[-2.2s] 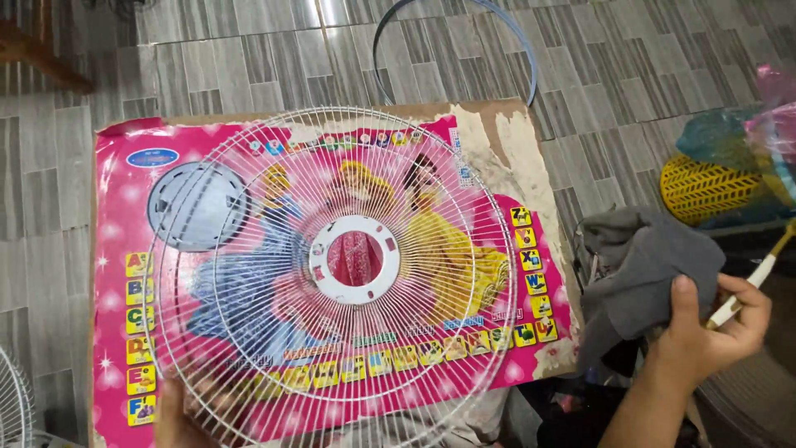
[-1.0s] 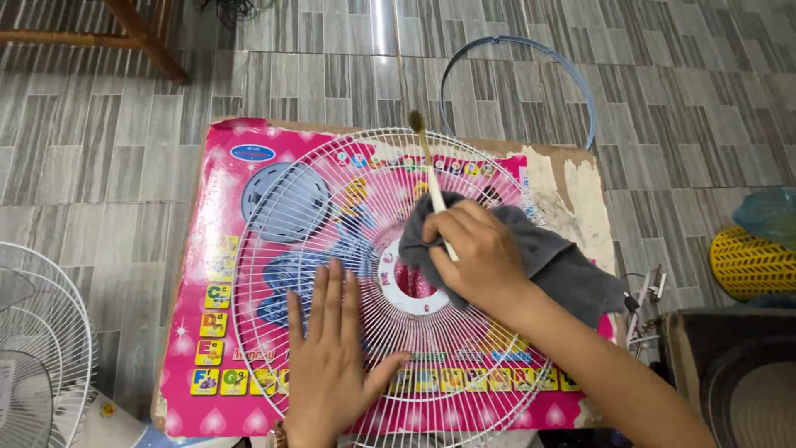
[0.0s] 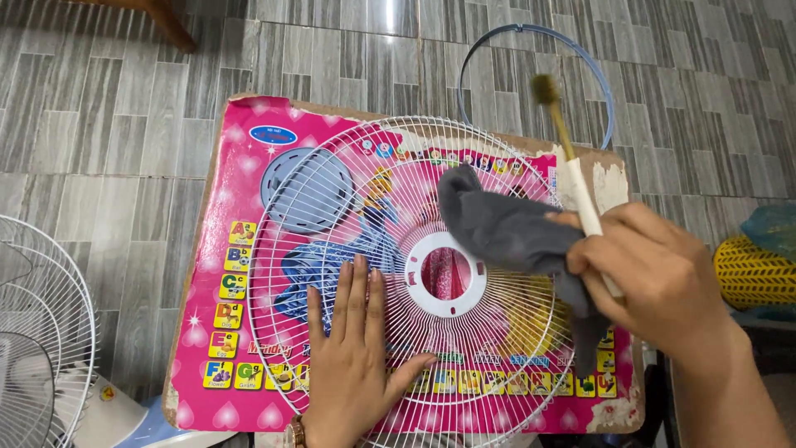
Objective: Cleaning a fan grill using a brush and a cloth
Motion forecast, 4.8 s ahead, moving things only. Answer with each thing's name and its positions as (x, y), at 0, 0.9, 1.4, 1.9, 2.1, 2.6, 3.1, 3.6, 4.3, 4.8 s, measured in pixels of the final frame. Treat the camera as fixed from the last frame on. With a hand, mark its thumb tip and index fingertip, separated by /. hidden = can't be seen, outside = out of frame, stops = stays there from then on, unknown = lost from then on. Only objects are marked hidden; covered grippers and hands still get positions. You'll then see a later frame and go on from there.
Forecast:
gray cleaning cloth: (529, 243) (503, 294) (570, 215) (726, 336) (661, 311) hidden hidden hidden hidden hidden
white-handled brush: (577, 184) (455, 296) (722, 149) outside (722, 309) (576, 242) (490, 196) (480, 218) (491, 198) (467, 229)
left hand: (438, 355)/(373, 274) (438, 354)/(373, 272) (438, 358)/(373, 276) (432, 357)/(402, 280) (427, 363)/(407, 287) (428, 363)/(450, 329) (451, 340)/(450, 339) (456, 346)/(446, 343) (443, 351)/(455, 341) (443, 352)/(454, 338)
right hand: (585, 259)/(579, 261) (480, 343)/(475, 349) (642, 237)/(630, 236) outside (691, 323)/(700, 311) (708, 211)/(632, 221) (533, 167)/(511, 179) (514, 184)/(495, 200) (525, 168)/(518, 173) (495, 209)/(483, 209)

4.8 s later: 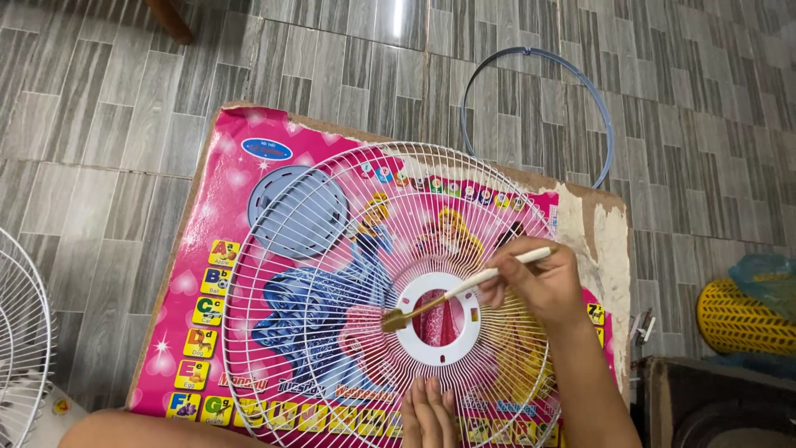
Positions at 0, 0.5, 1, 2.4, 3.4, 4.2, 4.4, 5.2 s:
white-handled brush: (470, 284) (488, 253) (484, 269) (477, 277) (480, 306) (478, 404) (491, 402) (509, 404)
left hand: (429, 398)/(442, 386) (430, 399)/(445, 387) (427, 403)/(445, 391) (425, 404)/(445, 391) (430, 405)/(447, 392) (419, 412)/(434, 406) (418, 416)/(430, 409) (428, 405)/(438, 409)
right hand: (502, 266)/(489, 264) (525, 229)/(516, 230) (521, 250)/(511, 254) (508, 257)/(497, 256) (520, 309)/(523, 321) (504, 436)/(504, 425) (516, 430)/(518, 413) (539, 428)/(537, 411)

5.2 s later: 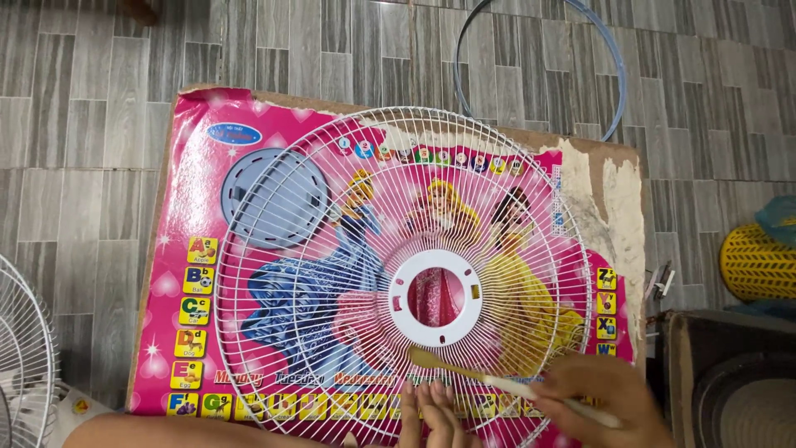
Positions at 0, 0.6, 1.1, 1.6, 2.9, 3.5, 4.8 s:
white-handled brush: (510, 387) (511, 303) (546, 256) (508, 284) (541, 302) (586, 273) (591, 294)
white wire fan grill with open hub: (435, 297) (437, 292) (430, 295) (415, 299) (420, 294) stops
left hand: (432, 385)/(442, 389) (448, 382)/(443, 384) (480, 435)/(440, 386) (381, 387)/(387, 387) (439, 398)/(430, 384) (454, 414)/(427, 384) (466, 422)/(427, 382)
right hand: (543, 410)/(539, 395) (569, 280)/(550, 280) (581, 201)/(565, 223) (534, 239)/(526, 249) (588, 264)/(576, 277) (660, 252)/(639, 260) (653, 273)/(635, 286)

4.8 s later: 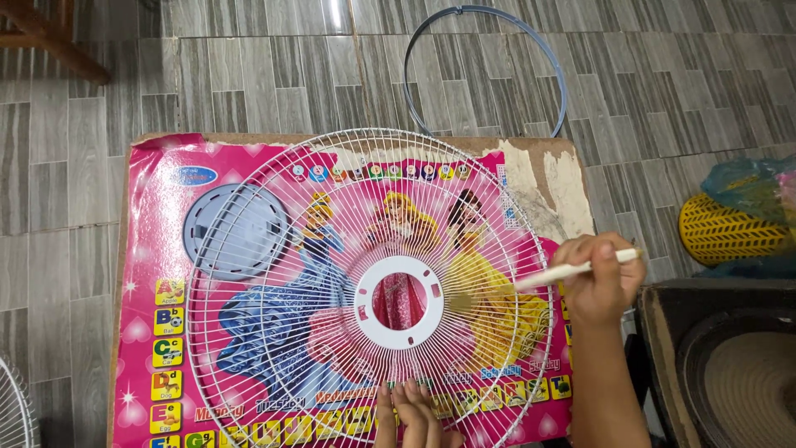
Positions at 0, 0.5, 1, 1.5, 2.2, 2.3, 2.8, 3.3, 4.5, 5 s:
white-handled brush: (547, 276) (465, 322) (450, 333) (431, 386) (472, 390) (461, 364) (501, 333) (533, 299) (476, 347) (548, 287)
white wire fan grill with open hub: (398, 301) (406, 304) (411, 306) (414, 304) (414, 304) (414, 304) (409, 305) (394, 306) (411, 307) (409, 301)
left hand: (456, 421)/(414, 387) (404, 398)/(411, 392) (389, 395)/(397, 391) (402, 389)/(403, 391) (397, 394)/(402, 392) (399, 398)/(405, 386) (417, 401)/(424, 394) (456, 426)/(412, 393) (467, 433)/(417, 403) (473, 432)/(420, 393)
right hand: (597, 249)/(584, 263) (506, 321)/(492, 305) (463, 386)/(467, 354) (473, 427)/(467, 415) (530, 411)/(513, 409) (515, 375)/(487, 375) (564, 325)/(539, 335) (598, 283)/(577, 292) (521, 321)/(503, 337) (591, 257)/(571, 271)

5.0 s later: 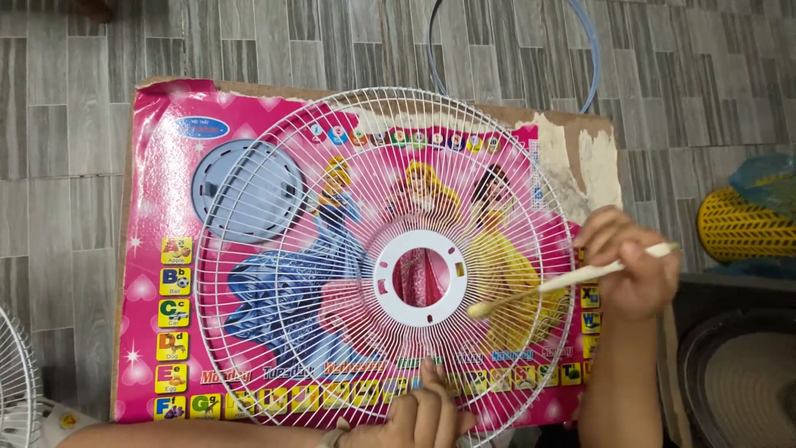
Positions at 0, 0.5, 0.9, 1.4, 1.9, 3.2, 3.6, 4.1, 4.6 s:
white-handled brush: (572, 277) (665, 178) (478, 254) (485, 238) (500, 222) (487, 225) (489, 225) (480, 235) (484, 240)
left hand: (476, 414)/(425, 371) (460, 390)/(439, 373) (456, 395)/(437, 385) (449, 380)/(435, 373) (456, 390)/(438, 374) (465, 395)/(435, 380) stops
right hand: (623, 250)/(599, 263) (721, 225)/(707, 199) (521, 256)/(520, 247) (529, 234)/(528, 228) (552, 214)/(549, 216) (536, 227)/(525, 217) (539, 226)/(528, 216) (528, 236)/(517, 229) (529, 240)/(527, 236)

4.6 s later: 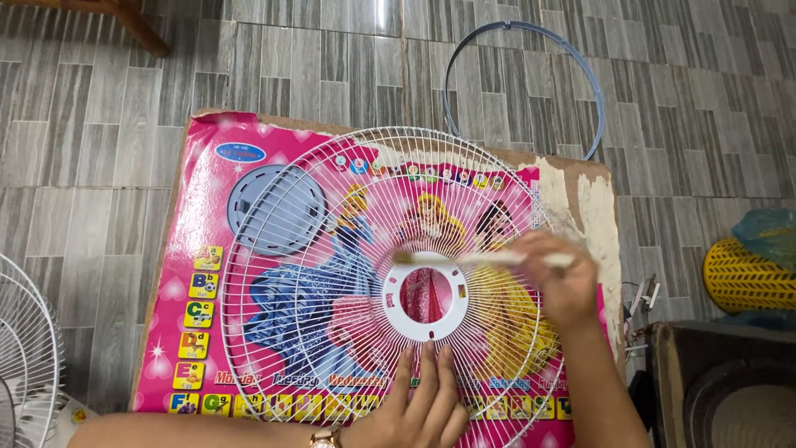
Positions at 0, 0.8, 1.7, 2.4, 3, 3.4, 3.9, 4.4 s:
white-handled brush: (485, 259) (475, 278) (530, 245) (527, 240) (545, 247) (558, 270) (579, 305) (520, 307)
left hand: (468, 404)/(440, 388) (466, 407)/(443, 390) (456, 396)/(441, 387) (466, 399)/(441, 381) (465, 398)/(441, 379) (463, 402)/(440, 381) (432, 411)/(449, 397) (433, 400)/(439, 403)
right hand: (527, 260)/(524, 256) (518, 275)/(508, 273) (583, 243)/(572, 245) (577, 237)/(567, 235) (596, 251)/(581, 243) (604, 269)/(593, 261) (632, 227)/(592, 261) (547, 270)/(547, 282)

